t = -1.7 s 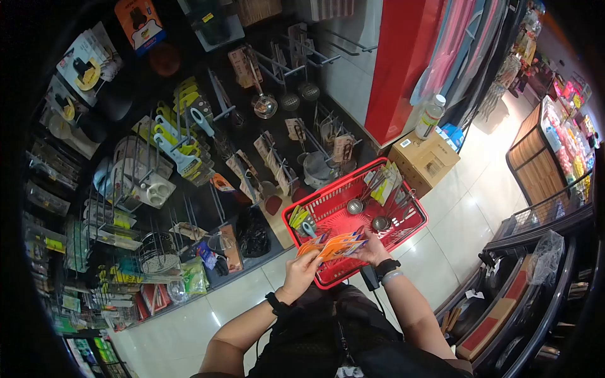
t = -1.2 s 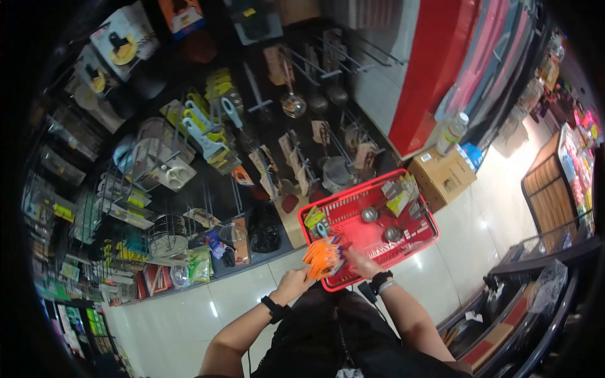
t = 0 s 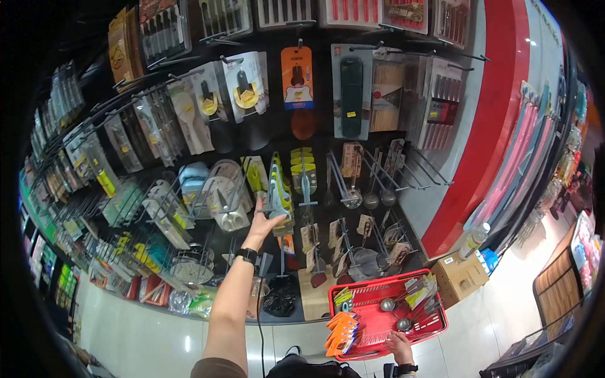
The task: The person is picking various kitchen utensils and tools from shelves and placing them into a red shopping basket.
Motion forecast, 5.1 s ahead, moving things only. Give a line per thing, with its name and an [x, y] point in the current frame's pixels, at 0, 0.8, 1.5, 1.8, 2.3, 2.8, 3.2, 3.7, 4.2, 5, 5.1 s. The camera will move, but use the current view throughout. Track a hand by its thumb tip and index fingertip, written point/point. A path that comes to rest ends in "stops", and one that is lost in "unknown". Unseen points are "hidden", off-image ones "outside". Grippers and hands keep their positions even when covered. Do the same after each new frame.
bunch of blue- and green-handled utensils: [279, 198] [282, 207] [305, 265] [364, 306] [402, 310] [378, 297] [362, 295] [356, 289] [360, 293] stops
green-handled utensil: hidden [278, 183] [278, 183] [278, 183] [278, 183] [278, 183] [278, 183] [278, 183] [280, 183] [303, 262] [322, 279]
left hand: [284, 215]/[263, 196] [288, 212]/[280, 200] [313, 278]/[304, 257] [360, 321]/[378, 293] [332, 304]/[337, 293] [300, 303]/[303, 295] [289, 304]/[291, 298] [272, 236]/[271, 230] [280, 183]/[274, 177] [311, 278]/[312, 266] [329, 291]/[333, 279]
right hand: [394, 337]/[393, 332] [346, 333]/[345, 331] [293, 284]/[315, 265] [373, 295]/[376, 291] [406, 298]/[409, 298] [374, 292]/[379, 291] [358, 294]/[365, 290] [353, 296]/[369, 283] [375, 312]/[382, 306] [309, 290]/[326, 269] [326, 284]/[337, 277]

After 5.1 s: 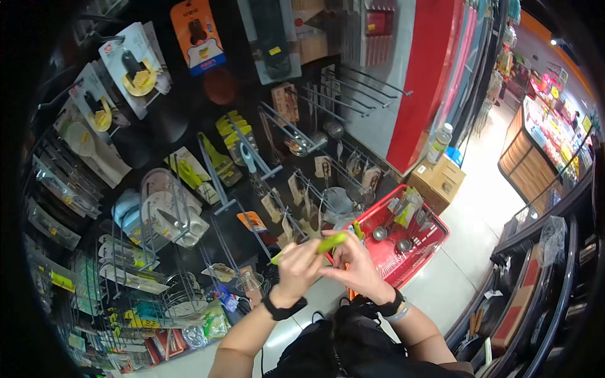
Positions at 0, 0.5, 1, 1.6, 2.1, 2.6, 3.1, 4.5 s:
green-handled utensil: [324, 245] [384, 226] [364, 236] [356, 228] [358, 233] stops
bunch of blue-handled whisks on green cards: [242, 147] [242, 147] [242, 147] [242, 147] [233, 133] [233, 127] [251, 164] [391, 231]
left hand: [336, 253]/[334, 238] [312, 266]/[311, 259] [288, 278]/[287, 271] [244, 192]/[231, 180] [238, 140]/[211, 131] [229, 132]/[228, 128] [244, 159]/[245, 154] [356, 238]/[355, 228]
right hand: [330, 248]/[337, 233] [384, 221]/[388, 220] [363, 238]/[367, 231] [353, 237]/[359, 227] [384, 258]/[385, 252] [382, 255]/[380, 252] [376, 252]/[374, 249] [393, 224]/[390, 223]

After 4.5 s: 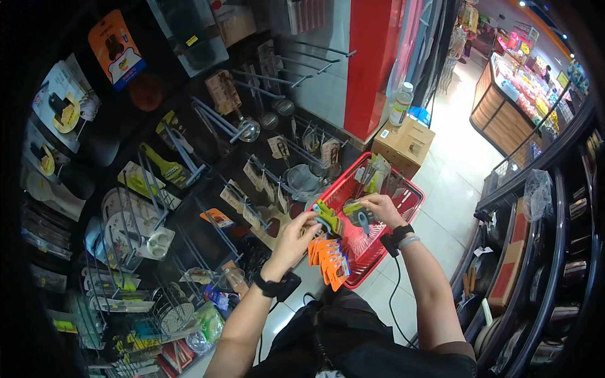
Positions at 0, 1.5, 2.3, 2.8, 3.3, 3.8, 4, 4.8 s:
bunch of blue-handled whisks on green cards: [358, 214] [322, 214] [324, 219] stops
bunch of packaged kitchen scissors: [135, 227] [135, 227] [134, 222] [131, 238] [156, 295] [254, 289] [319, 236] [379, 220]
left hand: [316, 229]/[315, 218] [140, 255]/[128, 261] [114, 223]/[106, 220] [114, 243]/[112, 250] [132, 301]/[123, 306] [247, 290]/[232, 279] [281, 247]/[275, 220] [238, 262]/[234, 253]
right hand: [362, 205]/[359, 204] [329, 227]/[328, 216] [346, 230]/[349, 214] [351, 234]/[351, 221] [309, 241]/[306, 227] [267, 302]/[256, 277] [339, 241]/[337, 232] [391, 216]/[397, 217]

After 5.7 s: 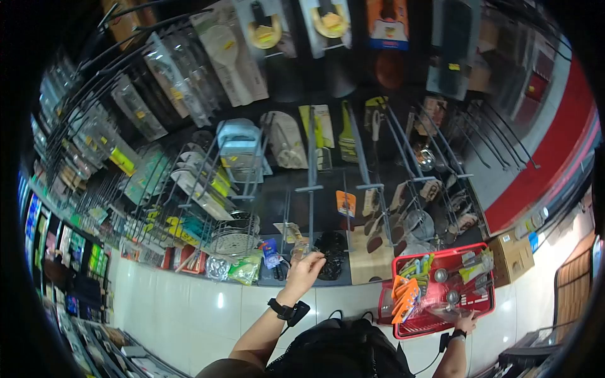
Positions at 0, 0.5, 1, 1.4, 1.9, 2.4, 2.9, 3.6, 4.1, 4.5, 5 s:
bunch of white-carded kitchen tools: [201, 186] [201, 186] [201, 186] [206, 188] [202, 211] [214, 238] [367, 300] [473, 286] [455, 287] [447, 290] [456, 295]
left hand: [318, 259]/[319, 256] [256, 246]/[256, 243] [185, 193]/[178, 188] [185, 179]/[185, 169] [175, 197]/[173, 191] [185, 230]/[186, 226] [390, 294]/[398, 292] [414, 272]/[419, 266] [373, 274]/[376, 271] [336, 276]/[339, 271] [228, 229]/[229, 225]
right hand: [459, 319]/[475, 312] [457, 321]/[470, 312] [456, 319]/[477, 320] [443, 328]/[460, 331] [449, 317]/[465, 312] [431, 289]/[446, 274] [399, 320]/[409, 301] [493, 293]/[488, 298] [472, 292]/[473, 294] [474, 301]/[478, 299] [482, 297]/[492, 291]

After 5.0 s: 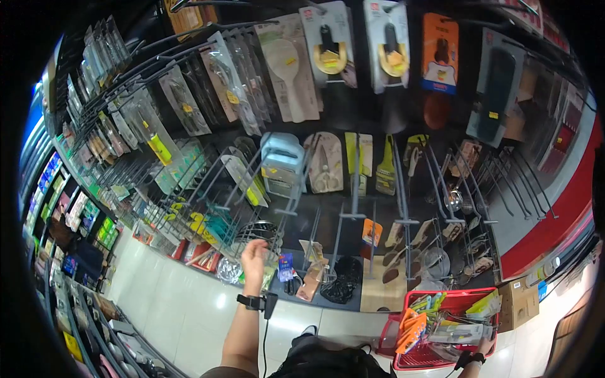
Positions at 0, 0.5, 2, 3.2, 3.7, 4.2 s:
packaged green-handled peeler: [245, 180] [245, 180] [242, 175] [275, 290] [446, 349] [465, 338]
left hand: [255, 241]/[257, 237] [234, 173]/[226, 157] [230, 160]/[233, 156] [279, 283]/[282, 282] [373, 318]/[384, 316] [346, 302]/[351, 303]
right hand: [485, 337]/[496, 332] [422, 329]/[436, 322] [376, 342]/[379, 338] [315, 319]/[329, 302] [468, 370]/[460, 370] [469, 347]/[466, 350]

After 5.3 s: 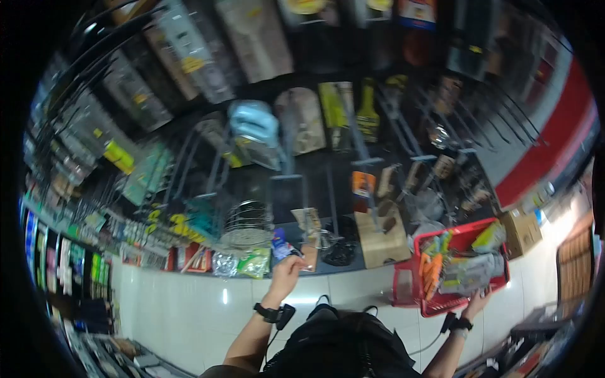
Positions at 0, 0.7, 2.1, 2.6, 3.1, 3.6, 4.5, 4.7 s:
round metal steamer rack: [248, 233] [256, 231] [256, 232] [247, 248] [256, 242] [257, 238] [252, 240] [257, 244]
left hand: [298, 263]/[300, 260] [235, 235]/[229, 216] [239, 233]/[237, 226] [239, 241]/[237, 235] [238, 240]/[238, 238] [229, 239]/[234, 234] [235, 246]/[233, 233] [233, 241]/[235, 235]
right hand: [477, 290]/[487, 284] [383, 283]/[383, 276] [348, 292]/[350, 285] [336, 291]/[337, 283] [313, 281]/[311, 274] [300, 277]/[297, 273] [248, 252]/[250, 232] [256, 243]/[256, 228]

